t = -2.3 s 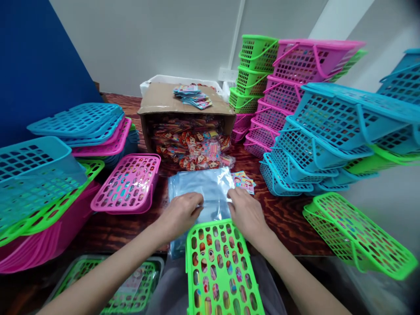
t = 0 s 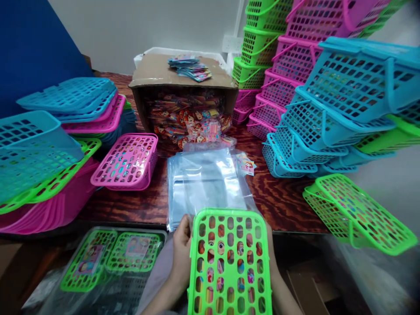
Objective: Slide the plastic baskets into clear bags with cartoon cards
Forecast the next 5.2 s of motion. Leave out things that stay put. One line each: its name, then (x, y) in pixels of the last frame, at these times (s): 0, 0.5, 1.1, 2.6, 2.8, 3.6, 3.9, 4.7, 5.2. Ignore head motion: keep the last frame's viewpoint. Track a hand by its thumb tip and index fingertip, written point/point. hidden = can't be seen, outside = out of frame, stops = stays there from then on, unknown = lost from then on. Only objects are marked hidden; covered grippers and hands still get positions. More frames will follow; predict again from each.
green lidded plastic basket: (230, 265) (223, 261) (223, 256) (224, 262) (223, 259) (217, 195) (215, 173) (218, 187) (219, 184)
clear plastic bag: (223, 198) (220, 203) (221, 205) (223, 225) (222, 233) (216, 184) (214, 164) (217, 179) (218, 177)
left hand: (202, 233)/(196, 234) (193, 239)/(194, 239) (189, 225)/(195, 225) (211, 265)/(204, 231) (209, 297)/(207, 249) unknown

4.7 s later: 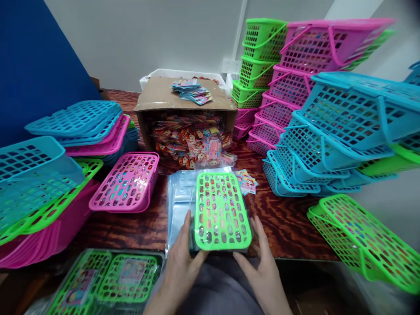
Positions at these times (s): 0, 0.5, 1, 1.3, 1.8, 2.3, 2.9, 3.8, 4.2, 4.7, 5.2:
green lidded plastic basket: (220, 211) (221, 209) (222, 203) (222, 204) (221, 202) stops
clear plastic bag: (219, 204) (220, 203) (221, 198) stops
cartoon card: (246, 181) (246, 181) (246, 181) (246, 181) (246, 181) (244, 180) (250, 175) (271, 275) (271, 226) stops
left hand: (204, 243)/(189, 212) (209, 242)/(220, 233) (209, 238)/(220, 228) (203, 236)/(195, 213) (200, 237)/(194, 216) (197, 246)/(209, 238) (202, 248)/(215, 246) (204, 242)/(186, 219) (201, 238)/(181, 217) (209, 232)/(192, 207) (213, 229)/(202, 219)
right hand: (238, 246)/(255, 218) (244, 248)/(233, 237) (251, 250)/(237, 238) (252, 247)/(253, 228) (257, 242)/(249, 225) (245, 179)/(249, 174) (258, 175)/(258, 178) (287, 278)/(293, 287) (281, 239)/(285, 234) (254, 237)/(251, 237) (255, 230)/(251, 233)

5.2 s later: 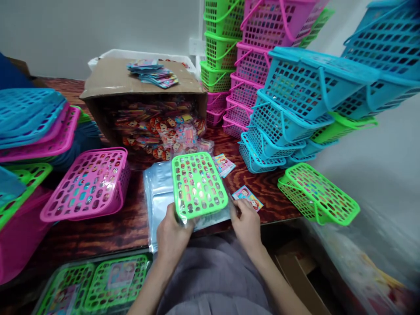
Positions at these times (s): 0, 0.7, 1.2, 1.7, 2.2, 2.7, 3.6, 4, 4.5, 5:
cartoon card: (247, 199) (247, 199) (247, 199) (247, 199) (247, 199) (247, 199) (248, 201) (260, 204) (218, 226) (203, 204)
left hand: (194, 214)/(182, 207) (194, 212)/(184, 210) (200, 211)/(180, 191) (192, 215)/(177, 196) (180, 223)/(183, 229) (187, 216)/(178, 206) (191, 218)/(196, 206) (193, 216)/(201, 214) stops
right hand: (233, 206)/(230, 210) (230, 210)/(232, 222) (233, 209)/(230, 212) (229, 208)/(232, 204) (228, 207)/(228, 215) (223, 207)/(223, 204) (251, 205)/(254, 196) (264, 210)/(271, 216) (226, 219)/(232, 228) (224, 238)/(219, 219)

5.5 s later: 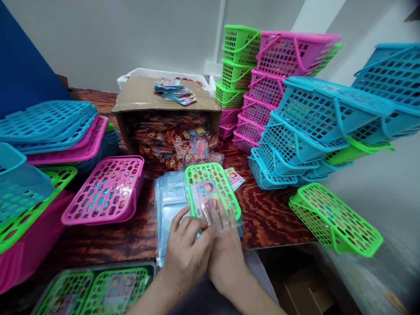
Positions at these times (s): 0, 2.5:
green lidded plastic basket: (211, 192) outside
clear plastic bag: (211, 190) outside
cartoon card: (209, 199) outside
left hand: (209, 232)/(218, 232) outside
right hand: (204, 231)/(203, 208) (186, 311)/(178, 292)

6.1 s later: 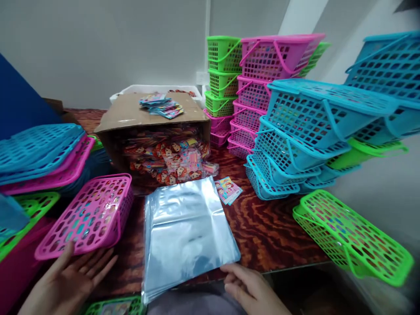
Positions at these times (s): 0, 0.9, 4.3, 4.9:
pink lidded plastic basket: (89, 215) (88, 230) hidden (217, 310)
clear plastic bag: (189, 234) (189, 234) (180, 229) (180, 229)
left hand: (80, 247)/(92, 243) (86, 270)/(89, 258) (182, 226)/(176, 230) (158, 277)/(156, 260)
right hand: (227, 287)/(217, 273) (111, 245)/(141, 205) unknown

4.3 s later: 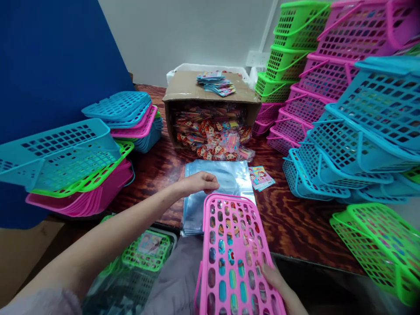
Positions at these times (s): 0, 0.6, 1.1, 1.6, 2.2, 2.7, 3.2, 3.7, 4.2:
pink lidded plastic basket: hidden (240, 257) (260, 266) (234, 263) (221, 265) stops
left hand: (222, 188)/(214, 190) (198, 217)/(197, 206) (202, 206)/(202, 210) (199, 207)/(200, 212) (200, 205)/(199, 210) (200, 201)/(197, 207) (206, 194)/(207, 196) (198, 196)/(196, 202) (194, 203)/(195, 207)

